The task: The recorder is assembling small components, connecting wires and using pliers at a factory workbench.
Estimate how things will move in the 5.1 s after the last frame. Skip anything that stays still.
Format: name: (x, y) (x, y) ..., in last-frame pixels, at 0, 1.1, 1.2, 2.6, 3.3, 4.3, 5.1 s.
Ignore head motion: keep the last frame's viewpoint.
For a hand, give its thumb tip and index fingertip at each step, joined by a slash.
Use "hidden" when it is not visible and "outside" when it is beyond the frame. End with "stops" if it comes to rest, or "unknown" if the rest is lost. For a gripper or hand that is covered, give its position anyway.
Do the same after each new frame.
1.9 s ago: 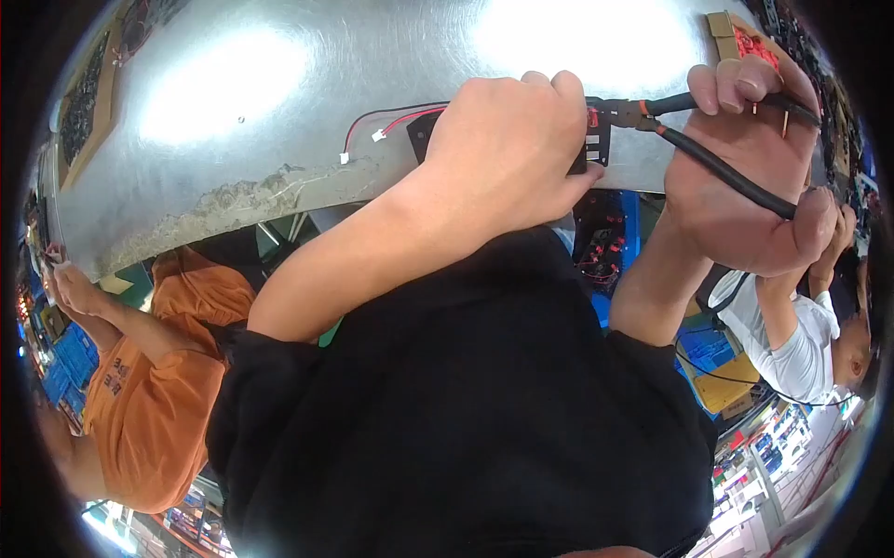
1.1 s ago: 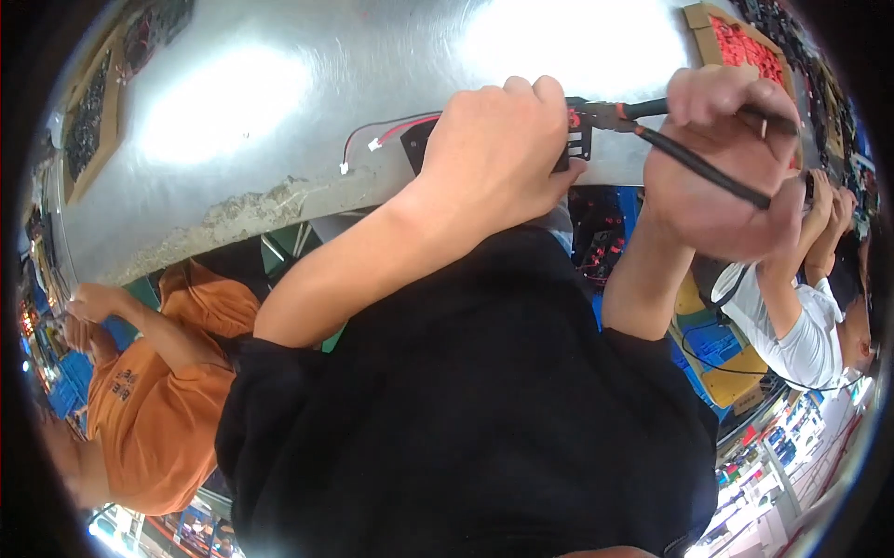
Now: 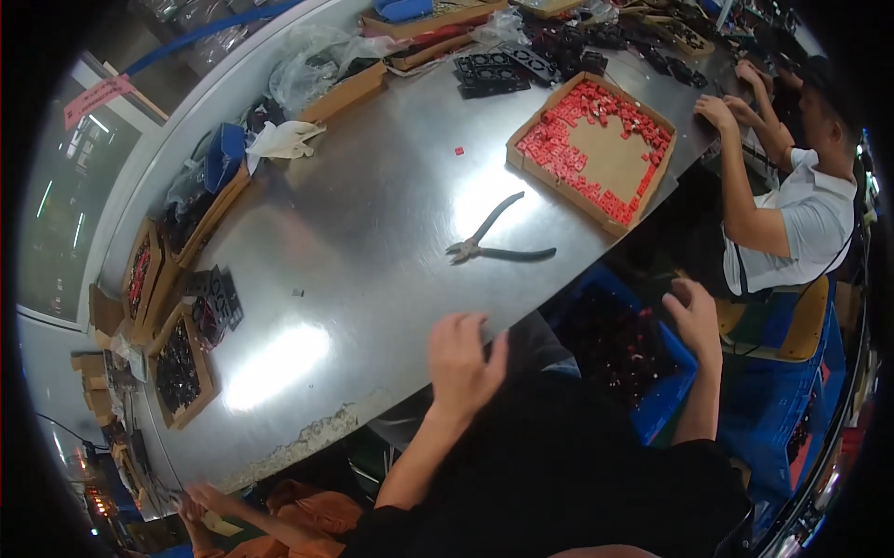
black fan bracket with wires: (492, 81) (495, 133) (496, 141) (390, 298) (434, 329) (471, 305) (411, 339)
left hand: (504, 335)/(486, 318) (463, 346)/(450, 336) (460, 351)/(450, 342) (419, 282)/(392, 260) (471, 325)/(430, 292) (488, 336)/(454, 270) (453, 368)/(445, 303)
right hand: (671, 293)/(677, 281) (497, 95)/(505, 80) (494, 119)/(495, 103) (484, 281)/(494, 221) (455, 300)/(442, 278) (492, 294)/(478, 278) (600, 119)/(595, 113)

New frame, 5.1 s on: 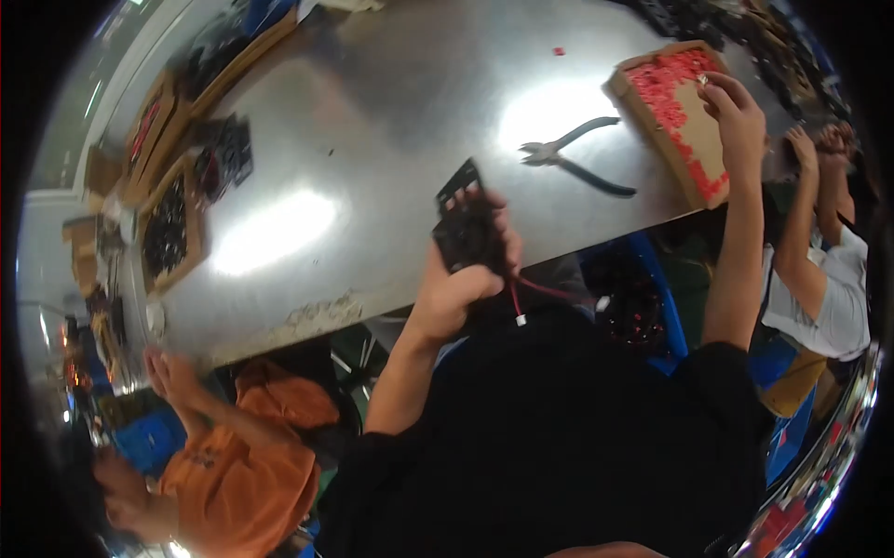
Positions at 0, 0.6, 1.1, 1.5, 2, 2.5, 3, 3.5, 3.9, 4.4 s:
black fan bracket with wires: (471, 234) (482, 245) (484, 251) (489, 244) (476, 248) (476, 253) (457, 230) (488, 224) (500, 226) (505, 235)
red connector with metal pins: (703, 81) (517, 205) (508, 218) (522, 211) (514, 213) (515, 218) (488, 192) (490, 195) (501, 201) hidden
left hand: (495, 280)/(504, 202) (517, 281)/(515, 220) (517, 281)/(510, 229) (513, 278)/(507, 232) (502, 284)/(508, 241) (505, 288)/(506, 248) (484, 261)/(488, 232) (499, 257)/(477, 219) (493, 257)/(470, 219) (480, 258)/(478, 215)
right hand: (709, 88)/(704, 80) (524, 219)/(522, 194) (529, 228)/(517, 198) (531, 218)/(545, 164) (521, 226)/(528, 201) (523, 234)/(523, 210) (501, 210)/(504, 186) (515, 216)/(519, 201) (525, 232)/(527, 225) (527, 240)/(519, 178)

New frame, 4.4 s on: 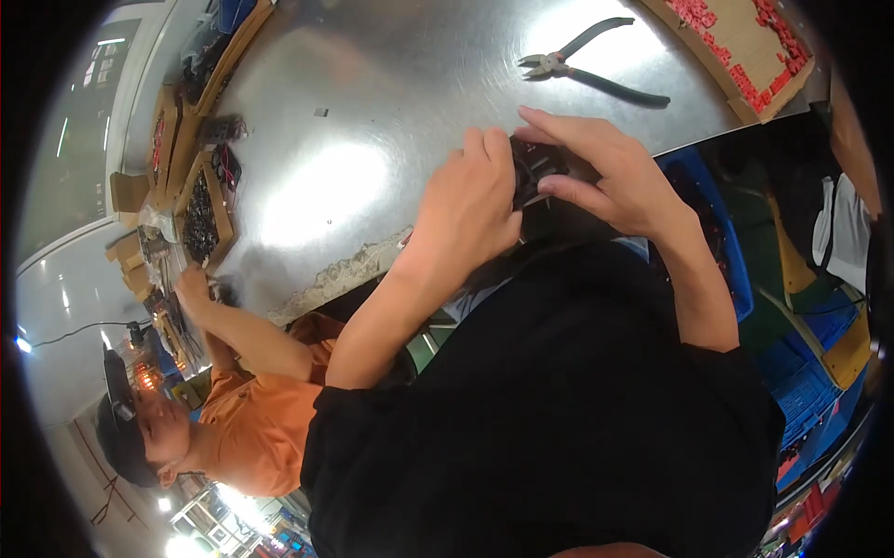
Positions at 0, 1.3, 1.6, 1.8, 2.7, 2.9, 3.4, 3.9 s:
black-handled cutting pliers: (560, 64) (560, 64) (560, 64) (560, 64) (560, 64) (560, 64) (560, 64) (588, 36)
black fan bracket with wires: (528, 174) (507, 179) (510, 180) (510, 181) (508, 183) (510, 182) (513, 178) (511, 173)
small red square cap: hidden hidden hidden (717, 28) (544, 152) stops
left hand: (508, 201)/(497, 155) (545, 198)/(503, 159) (549, 195)/(502, 158) (550, 194)/(500, 163) (553, 196)/(505, 157) (554, 195)/(505, 154) (554, 194)/(505, 161) (557, 182)/(505, 150)
right hand: (555, 179)/(529, 107) (727, 19)/(721, 5) (735, 29)/(744, 35) (714, 31)/(711, 17) (567, 156)/(548, 140) (573, 157)/(551, 145) (607, 52)/(634, 60) (566, 37)/(625, 2)

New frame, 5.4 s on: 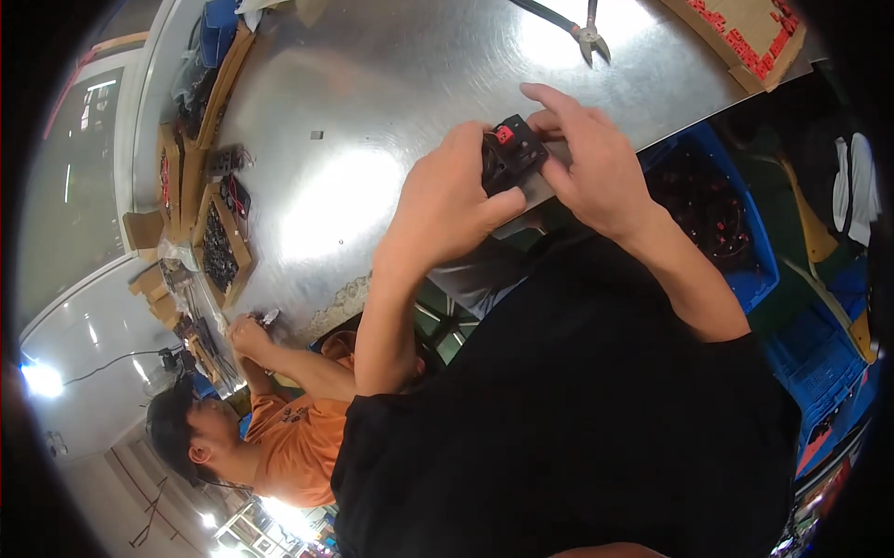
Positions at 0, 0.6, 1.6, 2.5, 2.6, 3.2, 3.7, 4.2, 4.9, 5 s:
black-handled cutting pliers: (585, 33) (585, 33) outside (471, 145) (476, 140) (461, 162) (523, 131) (525, 137) (463, 176) (462, 177)
black fan bracket with wires: (503, 159) (513, 168) (506, 172) (498, 181) stops
small red square cap: (504, 135) (512, 141) (530, 139) stops
left hand: (520, 196)/(493, 148) (548, 190)/(490, 155) (558, 183)/(500, 157) (558, 178)/(503, 157) (557, 177)/(504, 156) (555, 175)/(498, 156) (554, 172)/(496, 154) (555, 168)/(494, 153) unknown
right hand: (540, 154)/(528, 87) (571, 153)/(531, 139) outside (641, 90)/(523, 130) (647, 99)/(529, 128) (531, 6)/(497, 73) outside outside/(546, 2) (559, 11)/(473, 63) (562, 18)/(470, 64)

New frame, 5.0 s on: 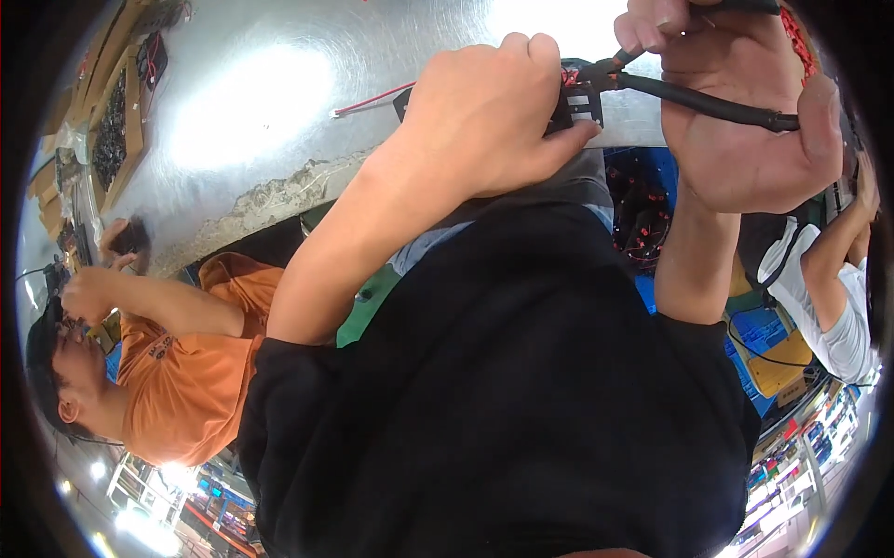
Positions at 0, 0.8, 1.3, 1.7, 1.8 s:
black-handled cutting pliers: (613, 75) (651, 87) (596, 52) (646, 65) (631, 69)
left hand: (588, 121)/(528, 77) (576, 128)/(535, 80) (591, 134)/(620, 109) (584, 135)/(525, 83) (584, 134)/(530, 78)

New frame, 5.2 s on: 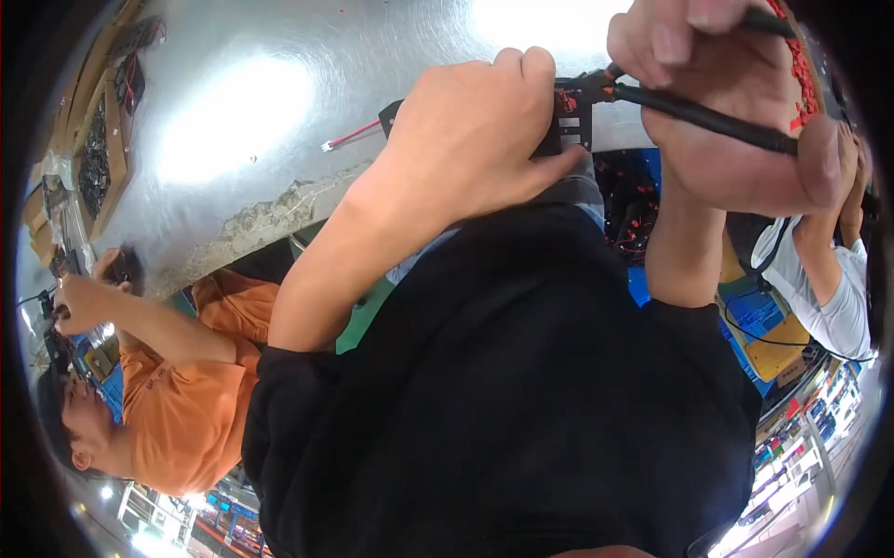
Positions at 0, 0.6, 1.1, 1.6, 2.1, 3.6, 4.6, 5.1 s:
black-handled cutting pliers: (606, 86) (646, 94) (599, 99) (607, 91) (606, 97) (633, 64) (609, 83) (632, 98)
left hand: (575, 145)/(524, 88) (571, 141)/(525, 93) (570, 138)/(520, 91) (571, 143)/(525, 92) (575, 138)/(525, 93) (583, 144)/(538, 104) stops

